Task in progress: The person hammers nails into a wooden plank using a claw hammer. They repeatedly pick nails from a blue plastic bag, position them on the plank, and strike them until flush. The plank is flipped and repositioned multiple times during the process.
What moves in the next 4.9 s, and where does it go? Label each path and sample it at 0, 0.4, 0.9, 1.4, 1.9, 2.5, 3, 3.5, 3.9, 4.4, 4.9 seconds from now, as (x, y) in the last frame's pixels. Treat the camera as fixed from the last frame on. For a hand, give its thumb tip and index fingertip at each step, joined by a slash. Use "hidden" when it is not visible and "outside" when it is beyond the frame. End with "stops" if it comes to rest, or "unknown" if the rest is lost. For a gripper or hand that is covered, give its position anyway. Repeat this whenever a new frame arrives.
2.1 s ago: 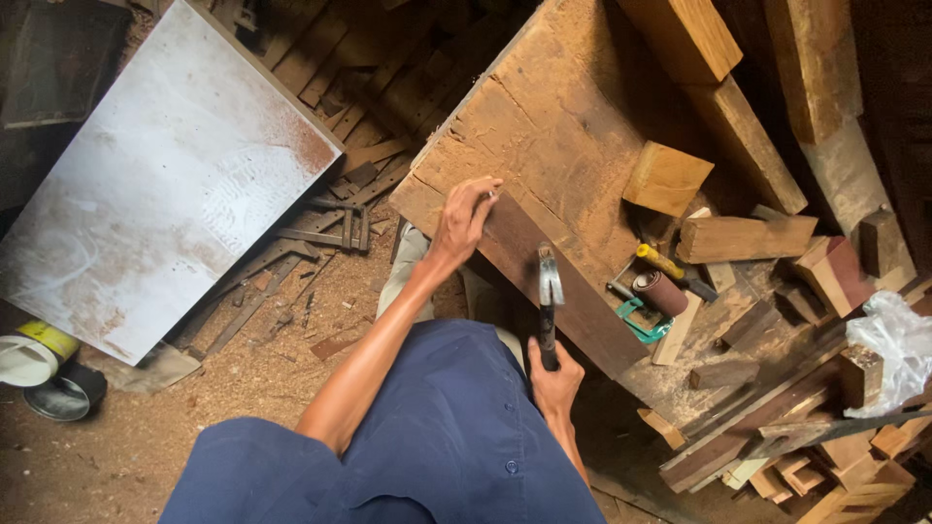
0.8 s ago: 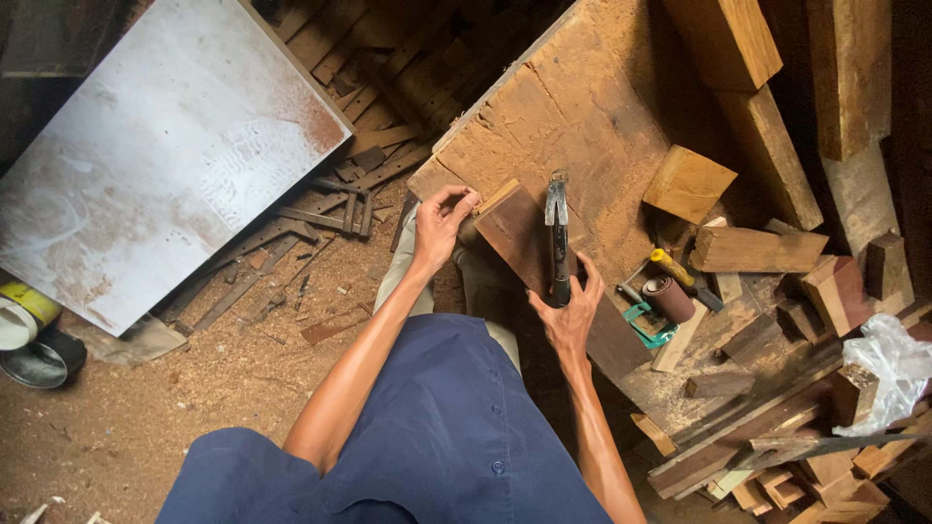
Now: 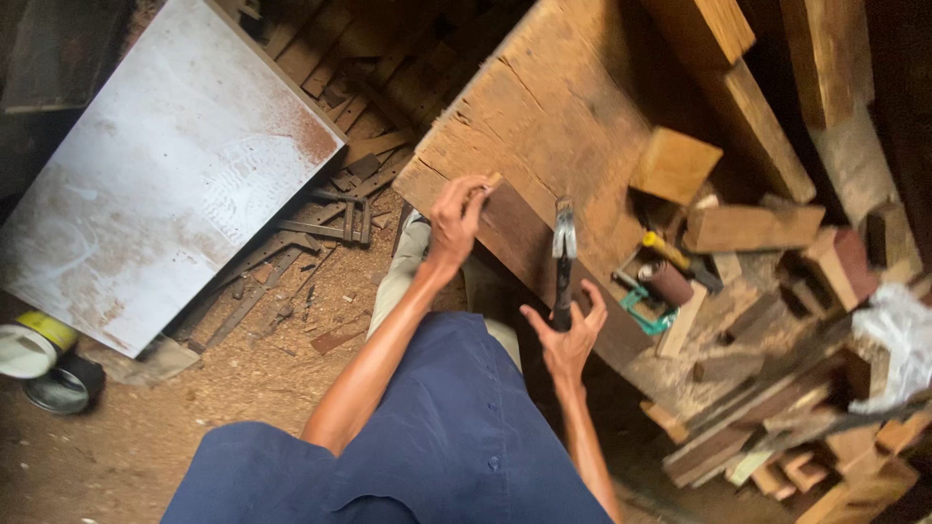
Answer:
claw hammer with black handle: (564, 265) (596, 269) (578, 264) (569, 266) (585, 267) (573, 265) (564, 241) (560, 233) stops
left hand: (481, 194)/(487, 184) (473, 199)/(476, 190) (467, 199)/(471, 193) (489, 205)/(494, 196) (486, 200)/(495, 192) (491, 211)/(500, 202) (484, 214)/(493, 202) (490, 207)/(497, 196) stops
right hand: (523, 312)/(551, 315) (552, 316)/(583, 317) (558, 316)/(584, 304) (557, 316)/(582, 306) (558, 312)/(577, 322) (567, 308)/(576, 315) (569, 291)/(582, 300) (567, 282)/(582, 295) stops

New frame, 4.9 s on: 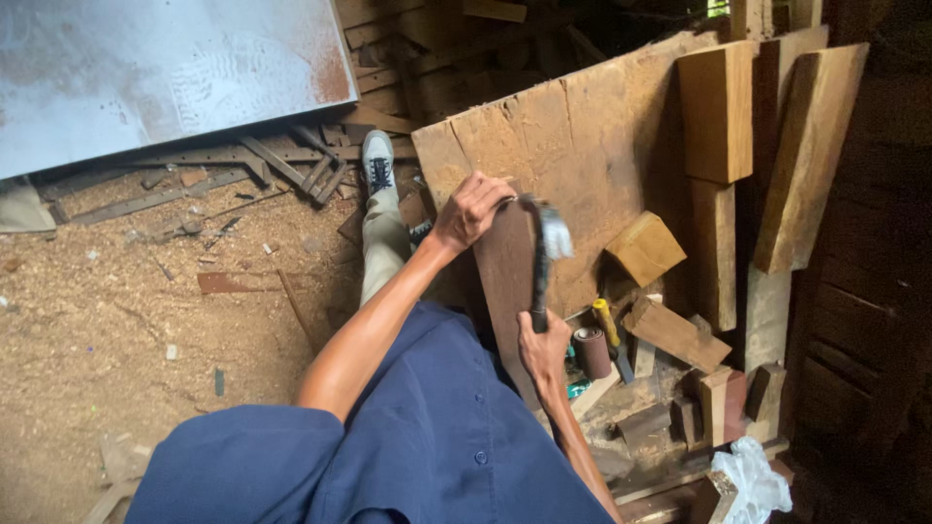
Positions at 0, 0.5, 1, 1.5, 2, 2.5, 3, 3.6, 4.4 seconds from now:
claw hammer with black handle: (542, 262) (559, 263) (574, 276) (564, 269) (535, 258) (541, 259) (559, 258) (590, 278) (576, 269)
right hand: (525, 308)/(530, 324) (530, 312)/(535, 330) (532, 313)/(534, 334) (530, 307)/(536, 326) (524, 307)/(531, 326) (528, 311)/(536, 331) (532, 310)/(536, 329) (539, 311)/(543, 332) (544, 324)/(547, 346)

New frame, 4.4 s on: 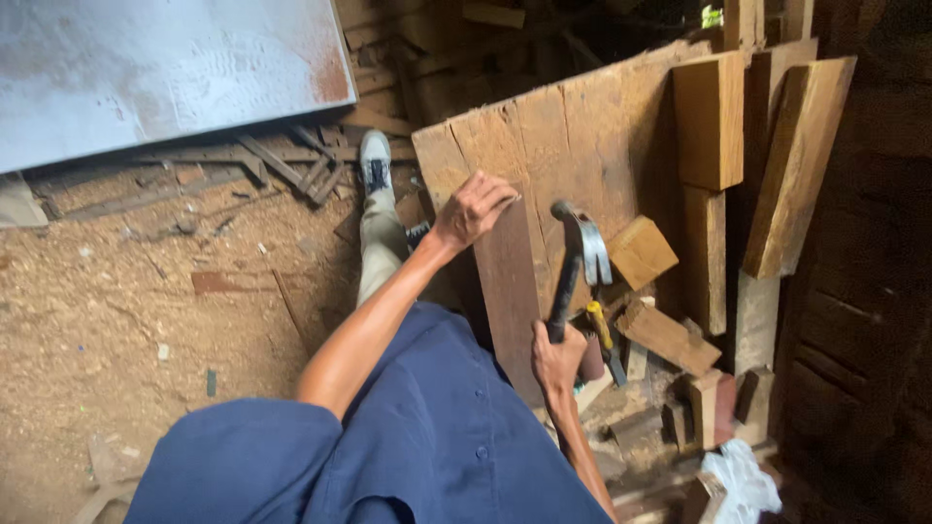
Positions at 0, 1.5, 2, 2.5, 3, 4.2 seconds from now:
claw hammer with black handle: (571, 268) (556, 285) (554, 284) (549, 283) (546, 266) (539, 259)
left hand: (509, 202)/(509, 195) (506, 182)/(511, 175) (508, 197)/(508, 189) stops
right hand: (539, 322)/(541, 343) (538, 333)/(545, 354) (535, 335)/(541, 354) (533, 333)/(538, 352) (531, 317)/(539, 337) (522, 308)/(526, 329)

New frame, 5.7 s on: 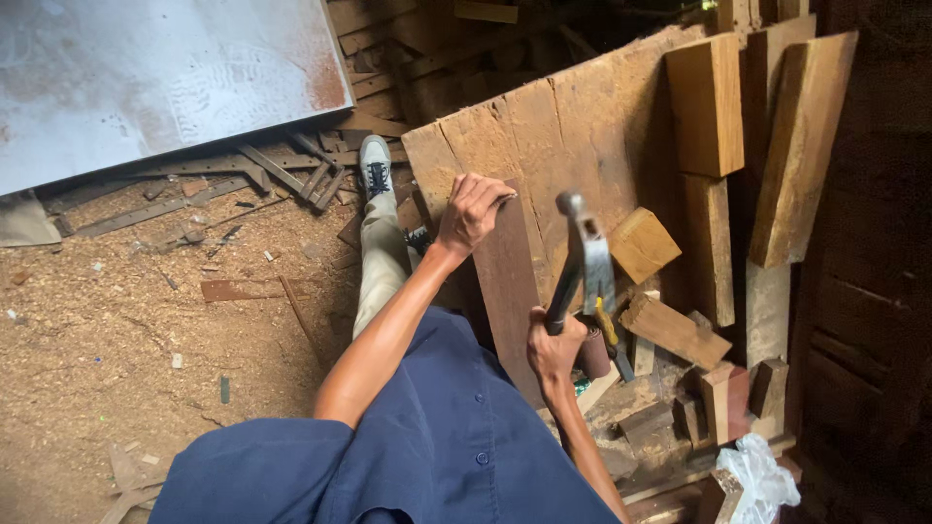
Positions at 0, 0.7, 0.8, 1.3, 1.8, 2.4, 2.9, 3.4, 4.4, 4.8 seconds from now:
claw hammer with black handle: (575, 265) (569, 250) (593, 268) (563, 265) (541, 257) (573, 248) (565, 284) (573, 298) (586, 290) (612, 387)
small metal nail: (510, 196) (512, 197) (511, 193) (512, 197) (513, 193) (513, 189) (496, 181) (505, 206) hidden hidden
left hand: (504, 196)/(506, 192) (502, 197)/(508, 190) (503, 197)/(506, 191) (503, 194)/(509, 190) (506, 196)/(511, 190) (506, 193)/(509, 188) (505, 195)/(515, 190) (532, 231)/(534, 222) (608, 296)/(585, 305) (612, 405)/(608, 384)
right hand: (534, 308)/(538, 330) (536, 306)/(540, 328) (540, 308)/(543, 327) (529, 303)/(532, 323) (524, 306)/(532, 321) (540, 305)/(541, 329) (538, 334)/(540, 356) (543, 343)/(541, 364) (530, 354)/(535, 347) (538, 420)/(535, 422)

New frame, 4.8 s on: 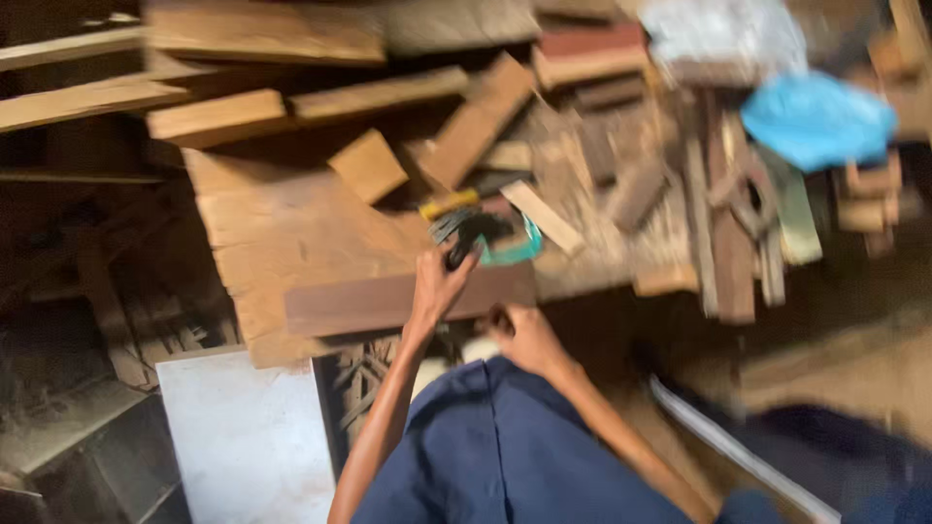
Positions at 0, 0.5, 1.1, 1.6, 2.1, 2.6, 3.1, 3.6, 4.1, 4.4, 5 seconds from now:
claw hammer with black handle: (463, 245) (565, 259) (796, 127) (811, 108) (819, 82) (792, 101) (777, 109) (713, 194) (605, 254) (477, 298) (361, 340)
blue plastic bag: (818, 119) (818, 119) (818, 119) (818, 119) (779, 125) (736, 139) (770, 132) (783, 112) stops
small metal nail: hidden (709, 223) (692, 242) (692, 242) (692, 242) (692, 242) (692, 242) (692, 242) hidden hidden hidden
small metal nail: hidden hidden hidden hidden hidden hidden hidden (830, 188) (689, 234) (523, 298) (365, 345)
left hand: (476, 250)/(466, 244) (589, 261)/(565, 284) (863, 130)/(805, 129) (850, 96)/(820, 111) (844, 77)/(826, 93) (828, 90)/(807, 98) (816, 100)/(787, 120) (738, 173)/(698, 157) (652, 254)/(635, 227) (513, 309)/(511, 295) (364, 353)/(359, 345)
right hand: (478, 326)/(492, 321) (719, 233)/(718, 236) (803, 151)/(827, 130) (890, 139)/(893, 133) (797, 143)/(795, 140) (702, 152)/(701, 150) (752, 130)/(744, 128) (847, 192)/(831, 182) (699, 246)/(701, 225) (528, 303)/(529, 278) (399, 357)/(402, 366)

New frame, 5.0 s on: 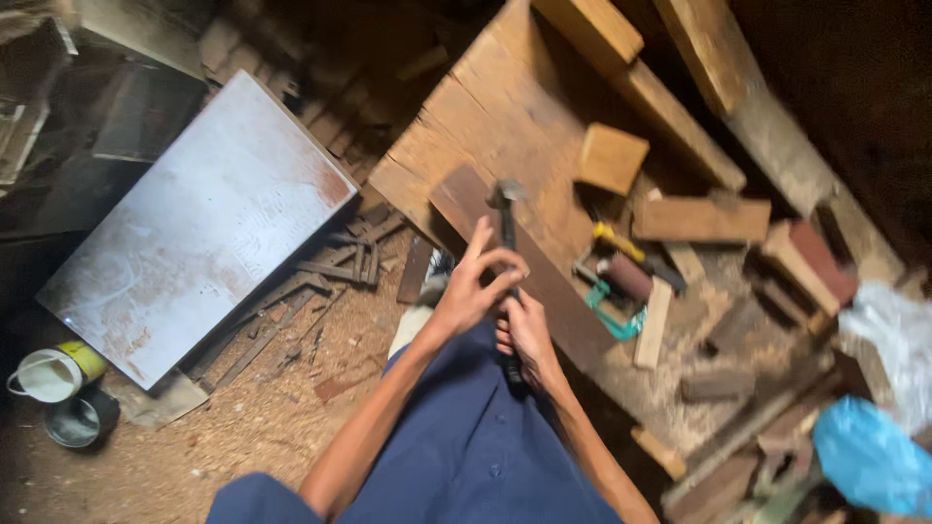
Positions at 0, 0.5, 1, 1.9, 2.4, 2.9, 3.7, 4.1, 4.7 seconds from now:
claw hammer with black handle: (510, 262) (568, 259) (545, 278) (528, 237) (516, 226) (511, 221) (516, 213) (529, 216) (524, 211)
small metal nail: (523, 272) (458, 169) (459, 176) (463, 179) (461, 177) (461, 177) (461, 177) (463, 177) (461, 167)
left hand: (516, 276)/(518, 267) (453, 172)/(453, 165) (455, 178)/(457, 172) stops
right hand: (506, 299)/(501, 307) (545, 303)/(542, 301) (524, 325)/(522, 322) (523, 274)/(539, 298) (518, 266)/(533, 282) (518, 258)/(532, 273) (517, 255)/(533, 271) (522, 258)/(535, 274) (526, 251)/(539, 268)

